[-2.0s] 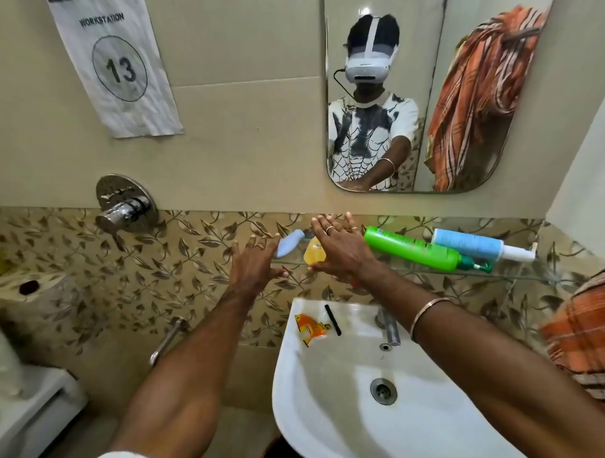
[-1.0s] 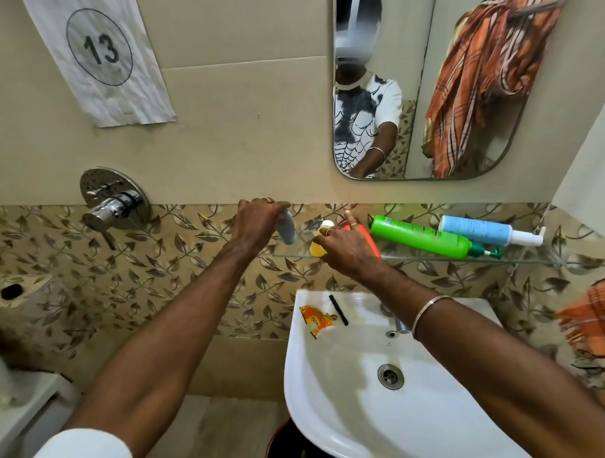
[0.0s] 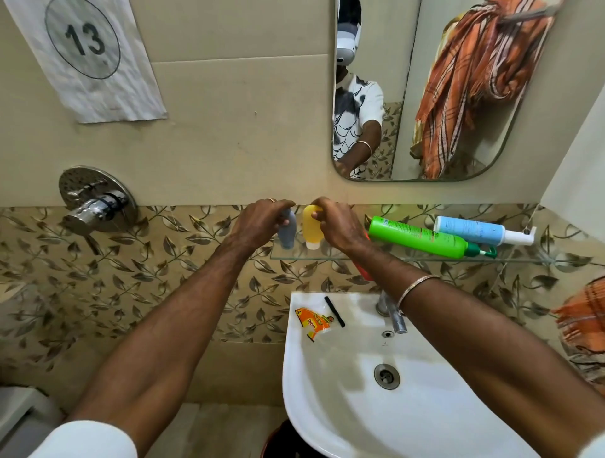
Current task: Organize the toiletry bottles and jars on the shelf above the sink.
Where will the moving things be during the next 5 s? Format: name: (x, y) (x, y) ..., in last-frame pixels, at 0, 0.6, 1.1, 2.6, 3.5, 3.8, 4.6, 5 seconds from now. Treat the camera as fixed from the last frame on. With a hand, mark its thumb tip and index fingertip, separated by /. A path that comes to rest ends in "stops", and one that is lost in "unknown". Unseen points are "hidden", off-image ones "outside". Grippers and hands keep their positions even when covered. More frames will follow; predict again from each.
red shampoo bottle: (363, 268) (363, 268) (366, 247) (354, 209) stops
green pump bottle: (424, 239) (424, 239) (424, 239) (420, 238) (422, 231) (417, 213) (392, 200) (390, 200)
left hand: (282, 222)/(292, 200) (301, 218)/(295, 183) (362, 298)/(370, 258) (353, 193)/(354, 166) (397, 189)/(390, 151) (438, 213)/(441, 163) (399, 185)/(385, 166) (395, 182)/(381, 167)
right hand: (317, 214)/(314, 207) (305, 214)/(315, 198) (394, 184)/(398, 180) (473, 258)/(466, 235) (474, 247)/(475, 222) (458, 198)/(463, 167) (462, 138)/(456, 140) (517, 239)/(520, 218)

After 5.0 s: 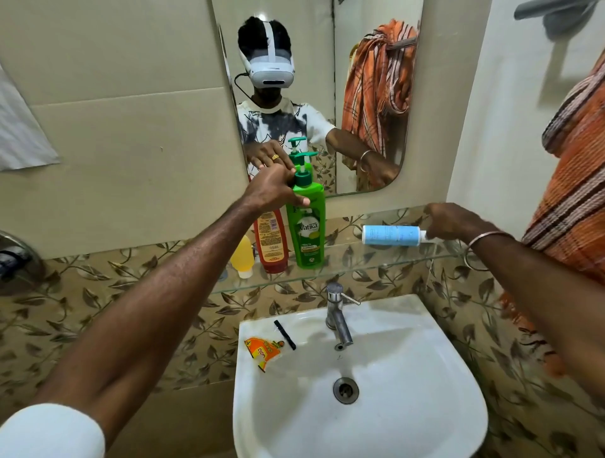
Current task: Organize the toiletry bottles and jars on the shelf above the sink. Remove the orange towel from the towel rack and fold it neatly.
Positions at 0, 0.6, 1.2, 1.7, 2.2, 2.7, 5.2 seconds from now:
light blue pump bottle: (396, 235) (385, 229) (357, 228) (341, 232) stops
left hand: (308, 201)/(296, 188) (306, 200)/(293, 187) (306, 200)/(293, 187) (307, 202)/(293, 188) (307, 203)/(292, 184) (271, 145)/(256, 127) unknown
right hand: (429, 238)/(430, 218) (425, 236)/(418, 225) (364, 205)/(356, 182) (349, 206)/(336, 183) (351, 207)/(334, 182) (369, 200)/(360, 146) unknown

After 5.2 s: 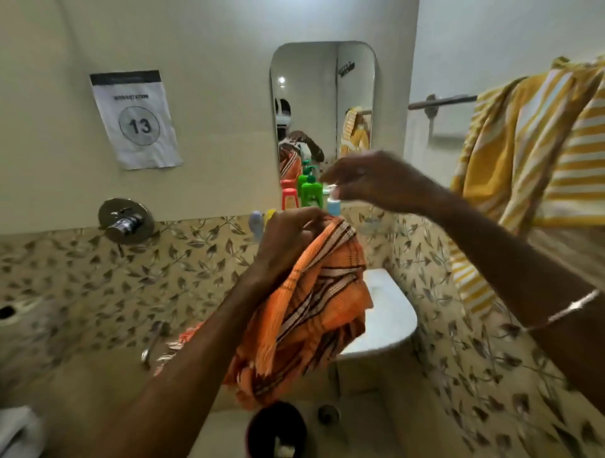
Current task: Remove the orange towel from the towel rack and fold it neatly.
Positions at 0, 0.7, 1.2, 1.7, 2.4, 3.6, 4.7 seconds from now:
orange plaid towel: (302, 307) outside outside outside outside outside outside
left hand: (323, 224)/(330, 221) (337, 371)/(339, 369) (378, 419)/(376, 422) outside outside outside outside
right hand: (338, 194)/(326, 181) (377, 384)/(379, 378) (391, 438)/(375, 431) outside outside outside outside

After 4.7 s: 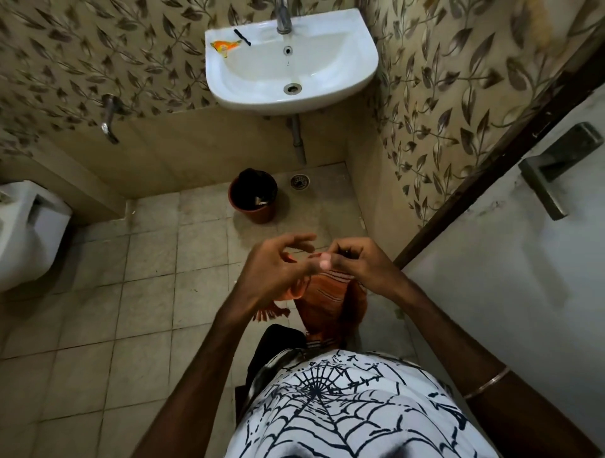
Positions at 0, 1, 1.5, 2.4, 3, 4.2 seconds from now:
orange plaid towel: (326, 297) (324, 300) (313, 295) (309, 294) (308, 306) (309, 296)
left hand: (332, 264)/(317, 236) (334, 271)/(334, 242) (305, 250)/(308, 248) (298, 258)/(295, 253) (324, 266)/(323, 259) (308, 253)/(306, 246)
right hand: (320, 255)/(324, 265) (325, 253)/(324, 262) (333, 266)/(336, 274) (337, 267)/(336, 272) (322, 261)/(320, 265) (337, 257)/(341, 268)

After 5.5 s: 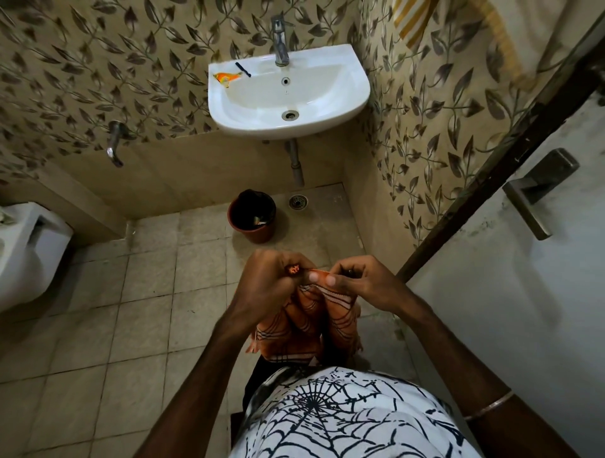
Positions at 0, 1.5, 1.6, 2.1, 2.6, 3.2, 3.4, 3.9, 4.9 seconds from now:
orange plaid towel: (307, 319) (300, 307) (301, 306) (318, 317) (309, 302) (319, 312) (320, 311) (308, 307) (306, 294)
left hand: (315, 276)/(318, 272) (287, 264)/(290, 263) (282, 261)/(287, 256) (326, 279)/(323, 272) (302, 262)/(304, 262) (328, 285)/(332, 268) (327, 278)/(324, 275) (309, 271)/(308, 267) (280, 257)/(282, 251)
right hand: (325, 277)/(327, 285) (337, 275)/(337, 280) (335, 272)/(337, 277) (328, 281)/(327, 276) (342, 263)/(338, 264) (324, 268)/(321, 270) (328, 274)/(325, 267) (352, 264)/(342, 264) (376, 252)/(366, 259)

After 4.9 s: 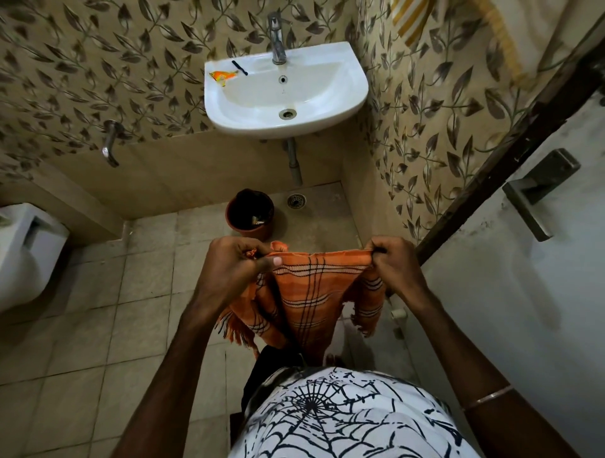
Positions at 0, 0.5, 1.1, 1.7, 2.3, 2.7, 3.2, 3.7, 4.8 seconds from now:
orange plaid towel: (304, 297) (323, 315) (310, 295) (310, 302) (322, 281) (307, 302) (306, 303) (316, 298) (313, 305)
left hand: (278, 260)/(280, 254) (333, 273)/(332, 268) (302, 258)/(302, 258) (342, 273)/(339, 238) (305, 240)/(310, 233) (290, 224)/(293, 227) (291, 235)/(296, 226) (304, 238)/(308, 234) (312, 246)/(318, 240)
right hand: (375, 254)/(365, 261) (339, 261)/(327, 261) (371, 239)/(364, 234) (335, 250)/(325, 245) (371, 249)/(366, 249) (361, 280)/(346, 271) (328, 267)/(324, 261) (315, 247)/(315, 239) (319, 259)/(319, 251)

